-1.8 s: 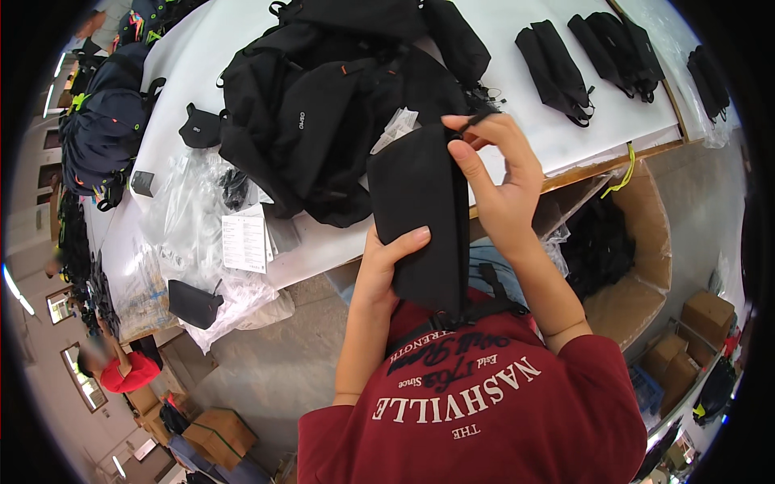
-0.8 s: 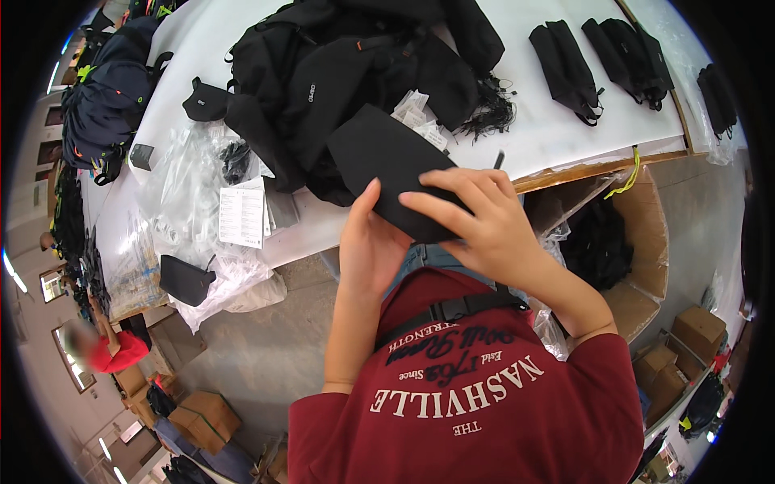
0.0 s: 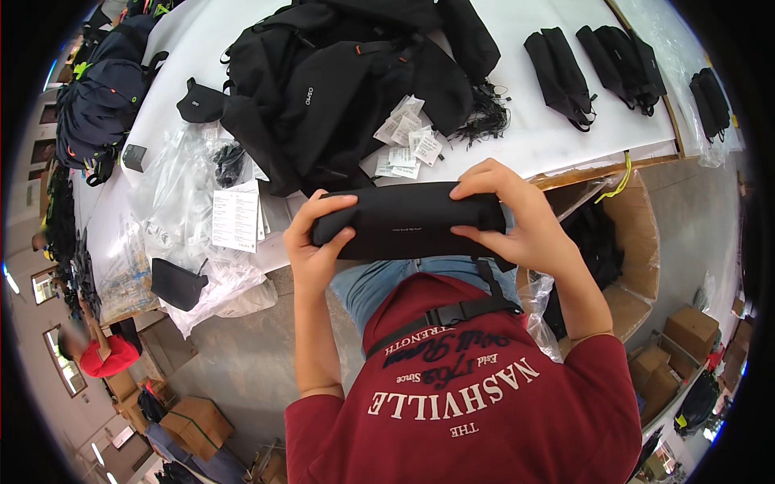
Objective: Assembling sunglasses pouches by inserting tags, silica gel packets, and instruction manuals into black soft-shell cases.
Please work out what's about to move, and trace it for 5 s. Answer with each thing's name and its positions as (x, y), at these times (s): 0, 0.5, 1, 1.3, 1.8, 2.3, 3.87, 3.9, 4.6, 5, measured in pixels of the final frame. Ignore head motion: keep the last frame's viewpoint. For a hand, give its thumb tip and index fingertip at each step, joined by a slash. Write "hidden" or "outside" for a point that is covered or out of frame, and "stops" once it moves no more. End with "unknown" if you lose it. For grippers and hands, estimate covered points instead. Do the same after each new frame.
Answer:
black zippered pouch: (408, 221) (404, 228) (451, 195) (600, 50) (583, 57) stops
folded gray and white tag card: (235, 219) (235, 219) (235, 219) (235, 219) (234, 218) (227, 221) (402, 239) (402, 239) (410, 236) (410, 234)
left hand: (357, 228)/(345, 195) (363, 246)/(347, 218) (323, 234)/(321, 203) (202, 215)/(191, 204) (227, 204)/(211, 198) (219, 209)/(199, 212) (425, 243)/(417, 214) (424, 238)/(418, 212) (423, 228)/(420, 210) (419, 229)/(412, 220)
right hand: (462, 229)/(457, 191) (493, 238)/(465, 213) (529, 222)/(497, 201) (611, 95)/(614, 71) (581, 87)/(580, 70) (501, 139)/(508, 137) (434, 223)/(426, 188) (433, 224)/(424, 190) (437, 228)/(418, 189) (434, 216)/(427, 193)

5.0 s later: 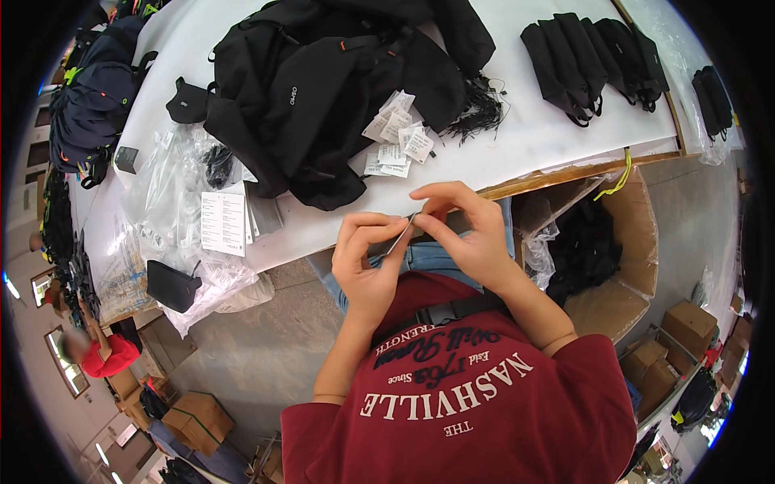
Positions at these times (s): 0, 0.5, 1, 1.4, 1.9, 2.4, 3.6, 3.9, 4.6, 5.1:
black zippered pouch: (308, 94) (308, 94) (308, 94) (327, 76) (337, 150) (342, 170) (349, 178) (348, 186) (347, 185) (341, 188)
folded gray and white tag card: (398, 237) (403, 266) (404, 216) (415, 221) (444, 141) hidden (434, 223) (415, 258) (414, 258) hidden
black tag string: (413, 217) (412, 237) (421, 204) (431, 204) (411, 166) hidden (419, 222) (414, 240) (415, 234) hidden
left hand: (408, 231)/(399, 223) (399, 235)/(399, 232) (388, 130)/(383, 119) (376, 87)/(366, 65) (396, 194)/(395, 175) (391, 228)/(384, 223) (371, 243)/(370, 237) (399, 240)/(395, 235) (407, 241)/(401, 239) (417, 262)/(412, 257)
right hand: (422, 218)/(415, 195) (421, 245)/(419, 237) (424, 227)/(425, 226) (428, 225)/(430, 226) (419, 175)/(419, 172) (419, 236)/(419, 226) (472, 207)/(479, 195) (435, 227)/(442, 220) (418, 230)/(425, 227) (404, 223)/(408, 214)

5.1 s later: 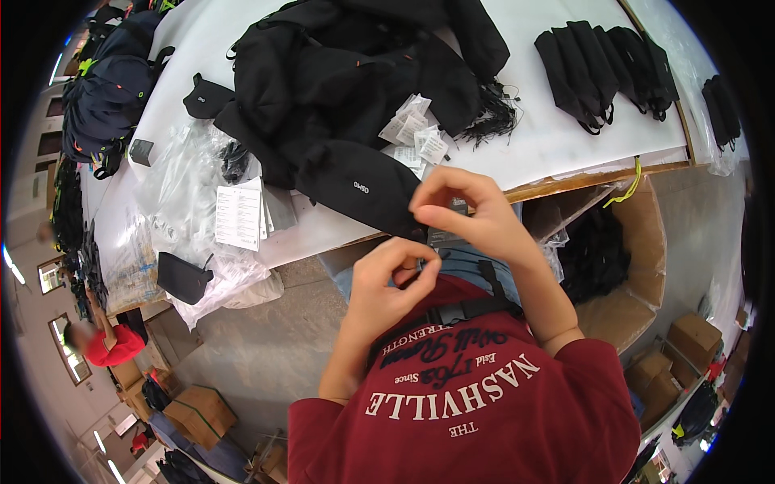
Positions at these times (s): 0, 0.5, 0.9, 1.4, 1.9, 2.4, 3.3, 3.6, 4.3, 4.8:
black zippered pouch: (360, 186) (356, 192) (378, 205) (377, 231) (383, 223) (356, 226) (404, 274) (407, 275) (409, 281) (411, 284)
folded gray and white tag card: hidden hidden hidden hidden hidden hidden (474, 156) (443, 164) (425, 205) (420, 220)
black tag string: hidden hidden hidden hidden hidden hidden (483, 207) (476, 214) (465, 229) (459, 240)
left hand: (430, 262)/(425, 257) (442, 304)/(440, 294) (382, 235)/(374, 210) (365, 251)/(373, 233) (366, 254)/(366, 242) (332, 235)/(321, 231) (393, 306)/(388, 295) (396, 310)/(392, 300) stops
right hand: (419, 223)/(424, 214) (388, 228)/(373, 207) (417, 219)/(413, 202) (417, 234)/(410, 219) (439, 237)/(426, 151) (498, 280)/(432, 183) (485, 145)/(464, 155) (455, 155)/(436, 178) (430, 181)/(428, 218) (424, 198)/(415, 226)

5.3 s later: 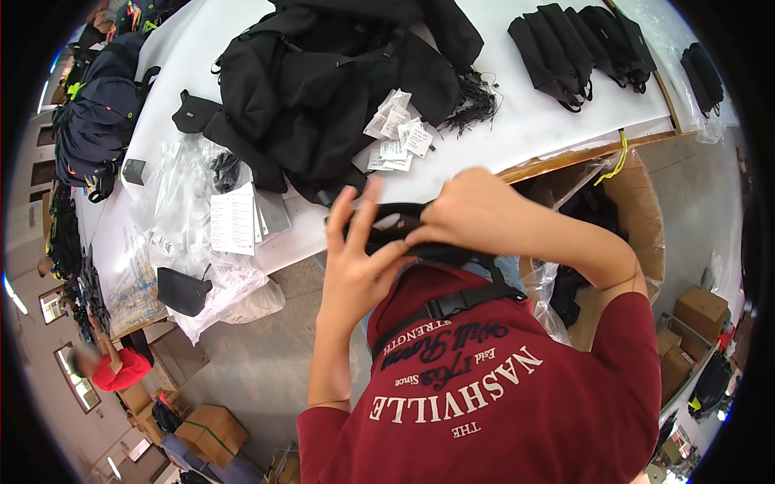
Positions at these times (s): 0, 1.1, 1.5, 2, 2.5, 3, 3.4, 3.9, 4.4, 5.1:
black zippered pouch: (406, 232) (420, 244) (422, 245) (373, 175) (327, 222) (316, 229) (326, 221) (322, 216) (329, 206) (379, 212)
folded gray and white tag card: hidden hidden hidden hidden (353, 234) (327, 232) hidden hidden hidden hidden
white silica gel packet: hidden hidden (387, 150) (389, 177) hidden hidden hidden hidden hidden hidden
left hand: (407, 258)/(401, 244) (402, 161)/(401, 140) (390, 156)/(389, 141) (344, 211)/(303, 182) (293, 245)/(335, 195) (307, 239)/(335, 214) (302, 244)/(342, 206) (305, 231)/(319, 200) (323, 215)/(315, 197) (379, 217)/(375, 197)
right hand: (415, 241)/(449, 224) (450, 269)/(468, 254) (453, 267)/(476, 251) (425, 217)/(429, 199) (389, 236)/(396, 225) (376, 235)/(383, 233) (371, 239)/(382, 233) (395, 200)/(393, 210) (407, 204)/(400, 218) (405, 151)/(404, 132)

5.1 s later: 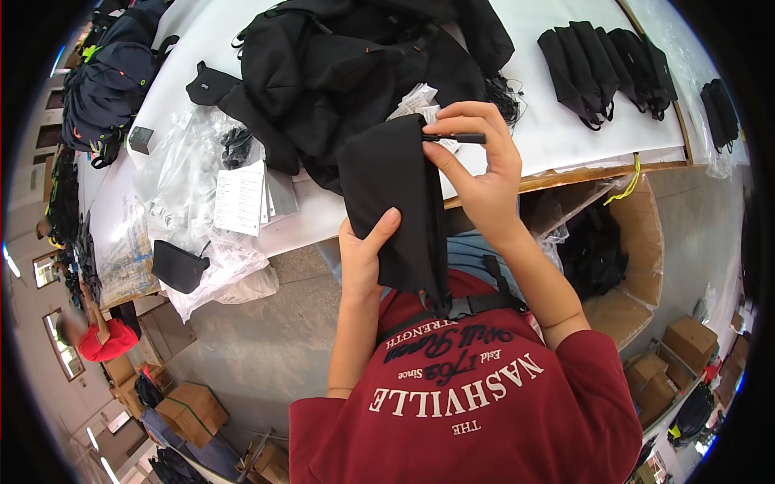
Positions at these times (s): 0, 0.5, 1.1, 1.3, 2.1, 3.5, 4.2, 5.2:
black zippered pouch: (395, 206) (359, 185) (348, 179) (348, 180) (367, 185) (404, 219) (411, 204) (421, 198)
left hand: (393, 211)/(389, 191) (340, 177)/(359, 167) (328, 172)/(346, 166) (329, 174)/(350, 165) (348, 173)/(369, 171) (357, 225)/(341, 197) (335, 185)/(309, 170) (448, 260)/(431, 223)
right hand: (429, 147)/(432, 127) (412, 240)/(408, 229) (411, 261)/(408, 250) (406, 255)/(403, 243) (410, 255)/(408, 245) (448, 226)/(429, 173) (448, 220)/(445, 208) (459, 253)/(463, 249)

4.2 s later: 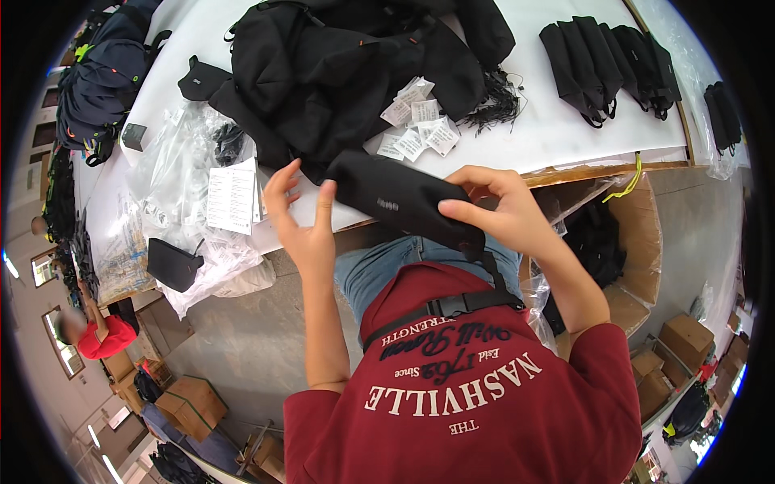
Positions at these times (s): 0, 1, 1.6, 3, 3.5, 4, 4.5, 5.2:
black zippered pouch: (403, 202) (413, 197) (391, 203) (410, 236) (428, 246) (637, 38) (620, 59) (620, 60)
folded gray and white tag card: (230, 198) (230, 198) (230, 198) (230, 198) (230, 198) (230, 198) (223, 199) (242, 243)
left hand: (325, 183)/(299, 169) (441, 262)/(423, 224) (419, 250)/(414, 235) (365, 299)/(347, 238) (373, 315)/(370, 251) (220, 186)/(196, 181) (217, 190)/(193, 191) (227, 230)/(215, 208)
right hand: (442, 220)/(439, 207) (452, 256)/(456, 250) (424, 241)/(414, 234) (485, 258)/(480, 220) (515, 273)/(493, 246) (652, 89)/(661, 73) (620, 87)/(624, 68) (513, 140)/(514, 133)

